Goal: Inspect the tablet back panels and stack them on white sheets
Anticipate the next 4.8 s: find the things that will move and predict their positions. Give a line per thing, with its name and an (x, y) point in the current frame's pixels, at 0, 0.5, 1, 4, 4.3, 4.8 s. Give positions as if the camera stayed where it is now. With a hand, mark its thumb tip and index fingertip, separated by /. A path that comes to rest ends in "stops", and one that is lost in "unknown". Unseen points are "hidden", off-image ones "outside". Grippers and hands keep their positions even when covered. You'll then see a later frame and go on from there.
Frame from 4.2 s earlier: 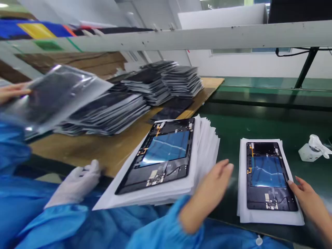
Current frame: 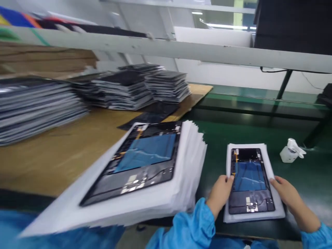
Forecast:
white protective sheet: (252, 216) (236, 156) (256, 211) (254, 219) (253, 218) (250, 214)
right hand: (271, 177)/(272, 179) (267, 173)/(268, 177) (269, 175)/(262, 172) (270, 179)/(271, 178) (270, 178)/(267, 183) (270, 177)/(268, 182)

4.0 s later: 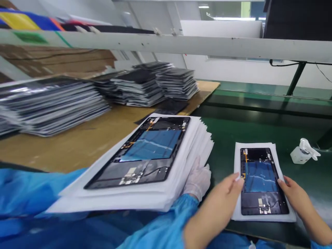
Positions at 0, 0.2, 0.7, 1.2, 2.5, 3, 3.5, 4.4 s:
black tablet back panel: (262, 180) (261, 180) (259, 176) (258, 172) hidden hidden (238, 199) (185, 176)
white protective sheet: (264, 217) (263, 217) (260, 213) (284, 194) (250, 193) (251, 193) (263, 188) (208, 174)
right hand: (280, 179)/(281, 178) (280, 178)/(277, 183) (280, 177)/(278, 181) (282, 178)/(281, 178) (264, 201)/(264, 200) (267, 200)/(267, 206) (257, 197)/(254, 195) (284, 184)/(284, 183)

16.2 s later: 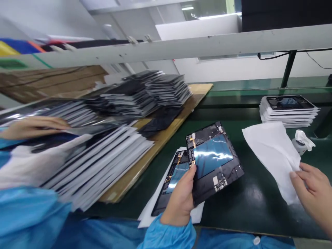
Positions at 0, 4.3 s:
black tablet back panel: (214, 161) (218, 172)
white protective sheet: (274, 156) (214, 215)
left hand: (197, 167)/(203, 164) (190, 182)/(197, 188)
right hand: (284, 174)/(283, 176) (229, 183)/(228, 183)

